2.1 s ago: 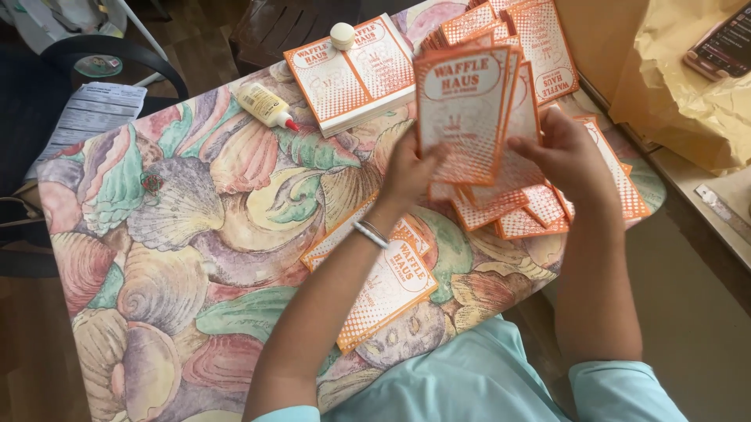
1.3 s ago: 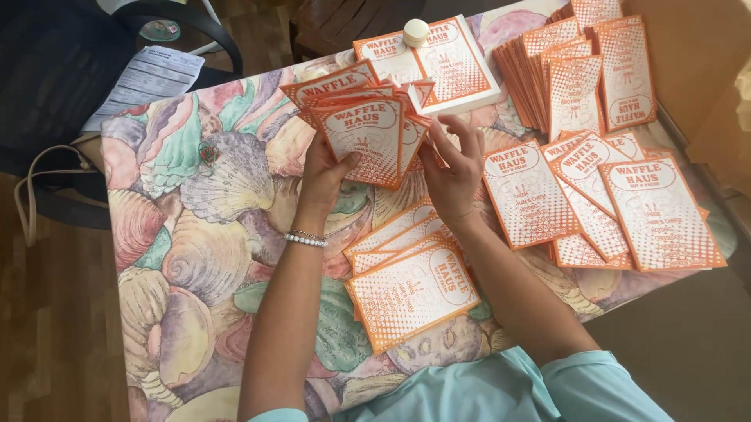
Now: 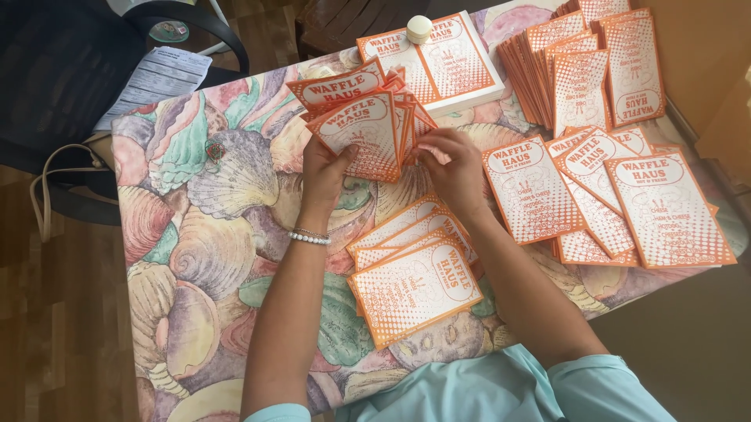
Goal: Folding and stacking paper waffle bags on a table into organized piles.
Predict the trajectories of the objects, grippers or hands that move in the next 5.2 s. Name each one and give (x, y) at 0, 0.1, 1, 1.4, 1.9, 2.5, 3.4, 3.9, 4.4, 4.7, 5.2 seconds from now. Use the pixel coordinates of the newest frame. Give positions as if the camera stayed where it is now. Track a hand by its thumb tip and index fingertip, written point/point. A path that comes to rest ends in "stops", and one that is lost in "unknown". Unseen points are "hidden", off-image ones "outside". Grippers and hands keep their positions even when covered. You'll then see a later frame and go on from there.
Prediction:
stack of orange-and-white waffle bags: (361, 124) (359, 123) (377, 141) (373, 132) (369, 128) (373, 136) (403, 141) (407, 149) (414, 161) (417, 152) (412, 153)
left hand: (362, 146)/(343, 115) (359, 144)/(343, 114) (378, 158)/(355, 122) (378, 152)/(351, 110) (373, 143)/(361, 127) (358, 156)/(309, 92) (350, 124)/(358, 121) (349, 118)/(356, 134) (391, 203)/(397, 119) (391, 190)/(395, 119) (389, 193)/(399, 117)
right hand: (416, 146)/(416, 139) (418, 150)/(447, 94) (387, 176)/(386, 128) (363, 142)/(381, 48) (398, 166)/(412, 94) (425, 136)/(394, 119) (432, 158)/(456, 86) (431, 141)/(432, 120) (429, 140)/(434, 127) (449, 187)/(443, 97) (455, 197)/(445, 103)

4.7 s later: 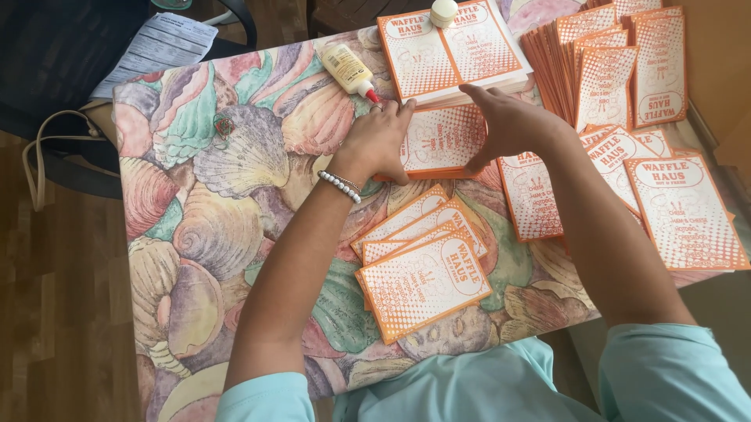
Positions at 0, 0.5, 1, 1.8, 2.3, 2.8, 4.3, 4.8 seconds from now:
stack of orange-and-white waffle bags: (434, 141) (431, 142) (424, 147) (438, 145) (406, 154) stops
bunch of orange-and-white waffle bags: (659, 199) (659, 199) (659, 199) (659, 199) (659, 199) (641, 201) (592, 165) (617, 171)
single orange-and-white waffle bag: (534, 193) (534, 193) (534, 193) (534, 193) (594, 176) (641, 190) hidden hidden
left hand: (403, 178)/(413, 105) (402, 181)/(418, 103) (402, 177)/(414, 105) (420, 163)/(433, 138) (421, 164)/(433, 133) (421, 165)/(433, 135) (498, 150)/(482, 108) (521, 192)/(469, 103)
right hand: (466, 178)/(466, 85) (469, 189)/(466, 91) (434, 134)/(441, 110) (474, 131)/(494, 91) (611, 184)/(612, 159) (641, 199)/(705, 158) (577, 153)/(589, 126) (573, 170)/(606, 141)

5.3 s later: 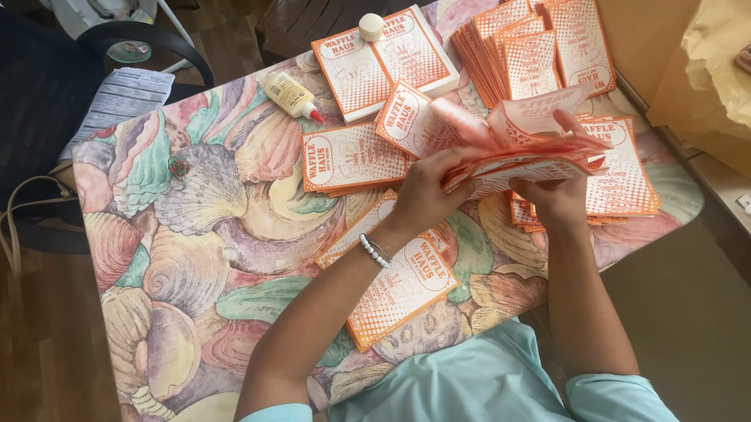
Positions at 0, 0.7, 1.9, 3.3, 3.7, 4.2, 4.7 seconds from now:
bunch of orange-and-white waffle bags: (522, 162) (423, 102) (149, 263) (169, 229) (178, 234) (192, 234) (186, 234)
small bunch of waffle bags: hidden (576, 129) (451, 133) stops
left hand: (484, 182)/(490, 149) (399, 136)/(385, 101) (210, 239)/(189, 206) (222, 227)/(162, 190) (251, 230)/(189, 187) (247, 219)/(215, 197) (252, 216)/(222, 195)
right hand: (504, 182)/(559, 117) (566, 141)/(601, 107) (261, 157)/(261, 148) (289, 211)/(267, 174) (297, 214)/(277, 176) (291, 217)/(279, 181) (287, 226)/(270, 192)

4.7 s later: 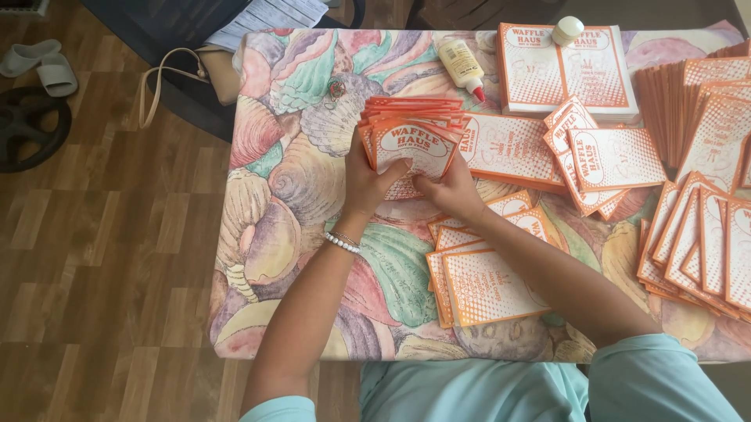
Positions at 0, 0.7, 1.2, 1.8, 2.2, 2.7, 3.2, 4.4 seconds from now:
stack of orange-and-white waffle bags: (507, 149) (507, 149) (507, 149) (507, 149) (507, 149) (507, 149) (553, 159) (463, 142)
bunch of orange-and-white waffle bags: (411, 143) (420, 143) (405, 141) (366, 112) (459, 122) (520, 133) (523, 139) hidden
left hand: (410, 158)/(389, 127) (402, 156)/(386, 144) (397, 158)/(387, 139) (382, 120)/(372, 118) (390, 96)/(401, 93) (500, 95)/(467, 122) (498, 141)/(468, 124) (412, 146)/(406, 124)
right hand: (415, 182)/(417, 144) (407, 169)/(415, 138) (414, 179)/(427, 140) (417, 174)/(433, 111) (515, 143)/(510, 126) (579, 133)/(571, 125) (575, 144)/(581, 122) (618, 158)/(658, 146)

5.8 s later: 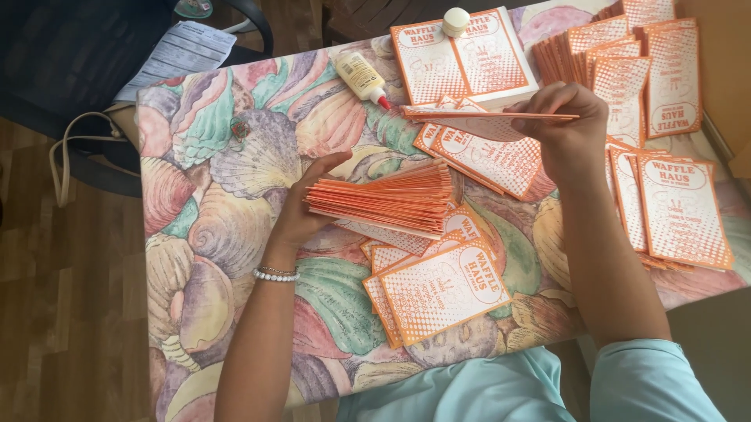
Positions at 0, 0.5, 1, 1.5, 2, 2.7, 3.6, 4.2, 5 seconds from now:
small bunch of waffle bags: (490, 121) (440, 137) (408, 147) (424, 128) (401, 174) hidden hidden hidden hidden
small bunch of waffle bags: (483, 156) (483, 156) (483, 156) (483, 156) (483, 156) (471, 134) (366, 127) (366, 147) (384, 147)
right hand: (510, 123)/(545, 119) (475, 127)/(487, 105) (453, 137)/(459, 99) (448, 130)/(443, 105) (458, 113)/(464, 105) (497, 119)/(490, 113) (425, 143)/(416, 130) (419, 178)/(407, 153) (435, 157)/(424, 146)

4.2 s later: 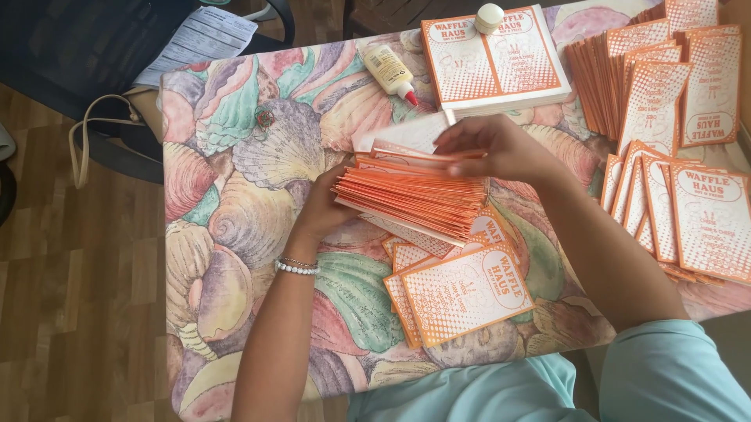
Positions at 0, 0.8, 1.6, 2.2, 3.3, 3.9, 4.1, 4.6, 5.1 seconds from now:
stack of orange-and-white waffle bags: (411, 202) (413, 193) (448, 144) (468, 138) (468, 130) (475, 131) (473, 138) (467, 152) (468, 181)
small bunch of waffle bags: (411, 143) (431, 143) hidden hidden hidden hidden hidden hidden hidden
left hand: (380, 213)/(373, 175) (381, 208)/(373, 174) (417, 172)/(378, 119) (446, 169)/(424, 112) (453, 175)/(422, 113) (450, 160)/(432, 109) (446, 167)/(436, 117) (441, 169)/(439, 153) (443, 182)/(446, 169)
right hand: (447, 178)/(436, 152) (462, 157)/(452, 145) (484, 176)/(524, 89) (491, 196)/(526, 100) (413, 148)/(415, 91) (402, 162)/(403, 106) (409, 150)/(402, 108) outside (699, 212)/(729, 232)

